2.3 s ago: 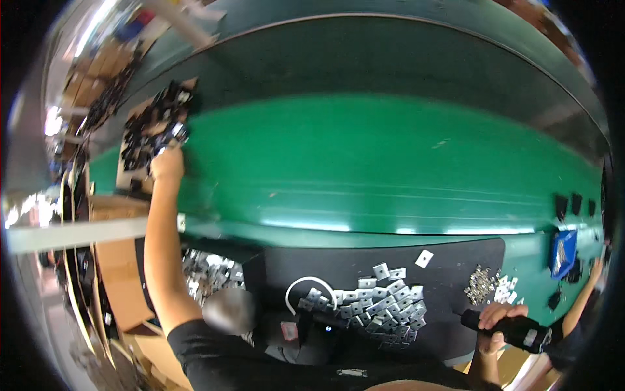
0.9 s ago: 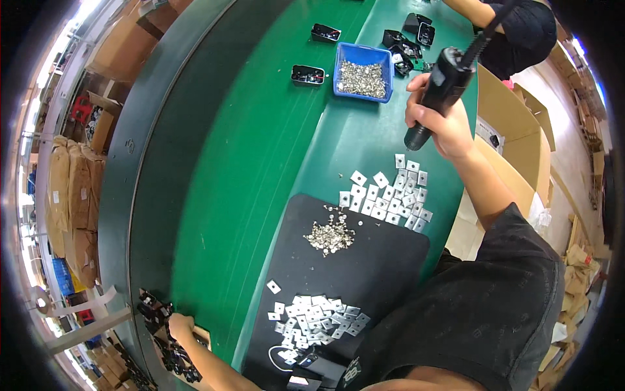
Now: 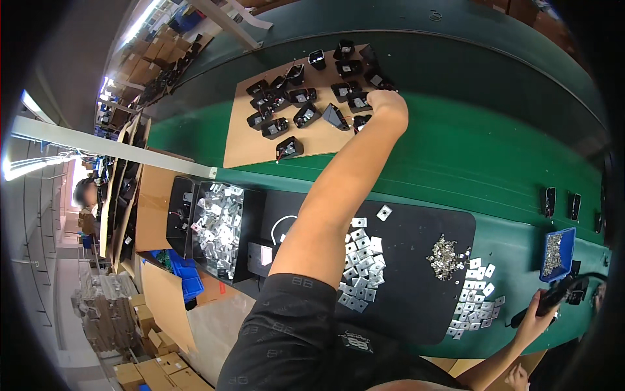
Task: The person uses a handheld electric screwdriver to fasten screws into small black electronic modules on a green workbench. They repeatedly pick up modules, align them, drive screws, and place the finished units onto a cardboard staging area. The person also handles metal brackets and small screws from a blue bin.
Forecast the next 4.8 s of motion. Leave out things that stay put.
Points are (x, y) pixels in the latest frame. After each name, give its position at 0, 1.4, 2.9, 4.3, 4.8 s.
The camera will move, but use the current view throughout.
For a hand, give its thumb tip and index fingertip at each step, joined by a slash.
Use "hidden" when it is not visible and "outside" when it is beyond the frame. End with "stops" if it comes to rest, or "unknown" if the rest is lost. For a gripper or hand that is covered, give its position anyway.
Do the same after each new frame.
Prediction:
black electric screwdriver: (547, 301) (505, 301) stops
cardboard sheet with black modules: (295, 108) (291, 113) (300, 108) (347, 66) (379, 40)
black electronic module: (362, 124) (353, 126) (343, 123) (404, 78) (427, 48)
left hand: (389, 120)/(390, 112) (385, 143)/(386, 143) (231, 105)/(228, 108) (262, 73)/(259, 79) (301, 38)/(298, 39)
right hand: (540, 296)/(555, 287) (391, 113)/(394, 101) (373, 93)/(373, 89) (432, 70)/(428, 64) (457, 52)/(454, 50)

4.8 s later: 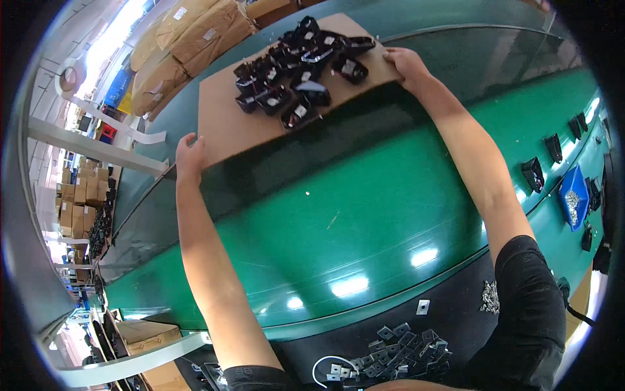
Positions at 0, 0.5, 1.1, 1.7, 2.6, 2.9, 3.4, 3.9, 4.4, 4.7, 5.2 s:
cardboard sheet with black modules: (288, 88) (297, 46) (291, 50) (294, 45) stops
black electronic module: (350, 68) (337, 42) (355, 25) hidden hidden (358, 23) stops
black electronic module: hidden hidden hidden hidden hidden hidden (256, 226) (271, 74) stops
black electronic module: hidden hidden hidden hidden (205, 373) outside (271, 272) (253, 201) (250, 168) (236, 113) (246, 66)
left hand: (201, 136)/(199, 137) (260, 138)/(250, 125) (251, 145)/(245, 132) (244, 266)/(235, 253) (216, 374)/(208, 371) outside (267, 277)/(259, 253) (262, 219)/(239, 200) (252, 181)/(228, 167) (224, 190)/(202, 166) (201, 180)/(195, 170)
right hand: (381, 52)/(375, 51) (363, 42)/(373, 36) (387, 40)/(390, 34) (385, 40)/(377, 26) (384, 46)/(381, 33) (373, 55)/(372, 47) (236, 210)/(228, 198) (268, 58)/(278, 57) (237, 159)/(239, 158) (231, 113)/(231, 117) (215, 194)/(220, 170)

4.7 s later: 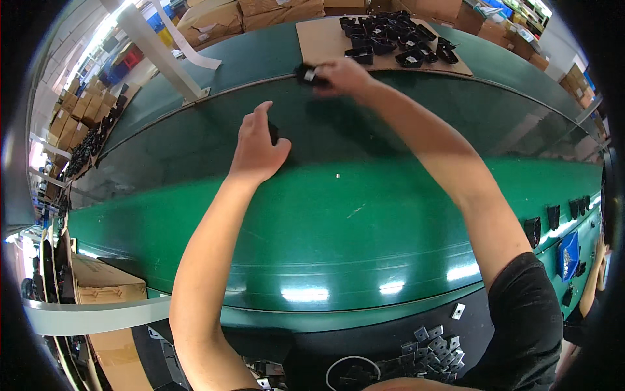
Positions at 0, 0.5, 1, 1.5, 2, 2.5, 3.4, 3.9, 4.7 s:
black electronic module: (312, 75) (338, 39) stops
black electronic module: (272, 133) (268, 129) (332, 73) (303, 46) stops
black electronic module: hidden hidden hidden (293, 140) (335, 46) (327, 48) stops
black electronic module: hidden hidden hidden hidden hidden hidden (165, 324) (135, 369) (363, 135)
left hand: (282, 139)/(269, 104) (267, 116)/(261, 104) (280, 162)/(280, 133) (303, 159)/(286, 103) (292, 180)/(289, 142) (291, 207)/(289, 177) (189, 341)/(161, 319) (143, 362)/(128, 355) (381, 146)/(368, 113)
right hand: (316, 71)/(312, 75) (286, 135)/(286, 117) (331, 63)/(328, 70) (292, 144)/(294, 132) (330, 61)/(331, 68) (319, 109)/(316, 102) (329, 115)/(322, 105) (315, 121)/(313, 117) (378, 132)/(369, 134)

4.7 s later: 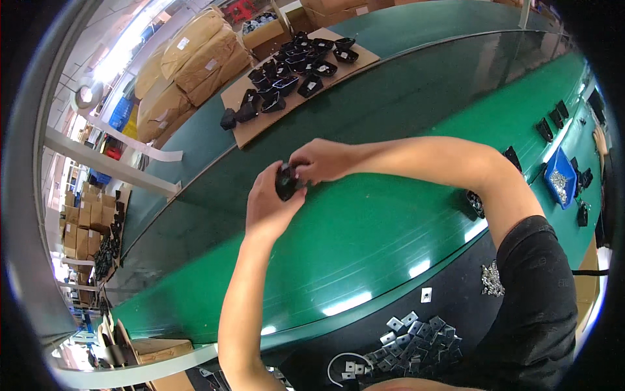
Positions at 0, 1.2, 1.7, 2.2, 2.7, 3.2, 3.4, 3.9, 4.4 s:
black electric screwdriver: hidden hidden hidden hidden (549, 243) (551, 211) (592, 222) (555, 284) (570, 243)
cardboard sheet with black modules: (295, 78) (288, 81) (285, 82) (307, 90) stops
black electronic module: (286, 182) (245, 131) (247, 120) hidden hidden hidden hidden hidden hidden
square metal bracket: (426, 294) (426, 294) (426, 294) (426, 294) (419, 279) (420, 290) (425, 286) (429, 279) (422, 287)
left hand: (299, 187)/(280, 166) (250, 135)/(238, 125) (239, 132)/(226, 118) (318, 170)/(309, 128) (422, 275)/(402, 267) (419, 291)/(410, 279) (426, 289)/(415, 285) (430, 280)/(420, 280) (421, 291)/(415, 287)
right hand: (297, 173)/(297, 174) (360, 48)/(367, 47) (365, 57)/(369, 56) (333, 74)/(335, 60) (560, 297)/(561, 282) (555, 243)/(565, 214) (587, 246)/(592, 219) (541, 338)/(560, 293) (570, 273)/(578, 243)

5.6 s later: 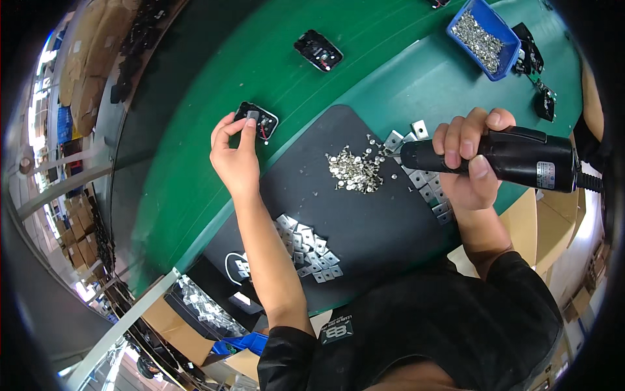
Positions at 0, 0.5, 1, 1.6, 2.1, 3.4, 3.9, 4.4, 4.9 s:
black electric screwdriver: (493, 156) (495, 166) (463, 231) (441, 264) (418, 264) (315, 253) (300, 246) (291, 255) (296, 254)
square metal bracket: (252, 117) (261, 155) (305, 201) (305, 201) (305, 201) (315, 204) (314, 204) hidden hidden
black electronic module with red wire: (257, 120) (262, 162) (304, 206) (304, 206) (304, 206) (314, 217) stops
small silver screw: hidden hidden (347, 239) (339, 260) (331, 256) hidden hidden hidden hidden
left hand: (249, 122)/(246, 122) (259, 159)/(251, 149) (345, 231)/(332, 216) (356, 241)/(346, 237) (352, 240)/(342, 237) (338, 223)/(304, 194) stops
right hand: (475, 166)/(495, 111) (490, 181)/(508, 119) (486, 243)/(500, 175) (466, 277)/(475, 216) (440, 285)/(450, 227) (316, 266)/(305, 212) (311, 267)/(284, 219) (300, 280)/(284, 248) (311, 284)/(279, 249)

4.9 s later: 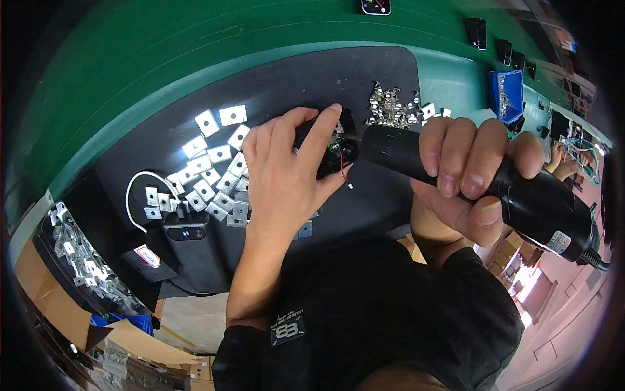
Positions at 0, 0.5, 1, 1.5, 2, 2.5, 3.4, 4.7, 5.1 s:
black electric screwdriver: (483, 181) (475, 173) (464, 180) (479, 195) (481, 230) (432, 242) (460, 210) (515, 123) (519, 111)
square metal bracket: hidden hidden hidden (336, 129) (333, 127) (179, 192) (51, 284) hidden hidden
black electronic module with red wire: (334, 145) (334, 144) (331, 143) (332, 144) (331, 142) (329, 143) (53, 287) hidden hidden
square metal bracket: hidden hidden hidden hidden hidden hidden hidden (193, 144) (185, 126)
left hand: (338, 166)/(336, 112) (344, 165)/(335, 111) (340, 167)/(336, 113) (336, 164)/(338, 111) (334, 162)/(336, 108) (330, 168)/(337, 113) (71, 282)/(45, 286) (188, 159)/(178, 142) (184, 138)/(171, 137)
right hand: (484, 226)/(537, 167) (486, 226)/(536, 160) (459, 234)/(504, 193) (433, 211)/(494, 180) (419, 242)/(478, 208) (384, 256)/(428, 255) (421, 226)/(450, 183) (504, 103)/(519, 79) (498, 89)/(512, 67)

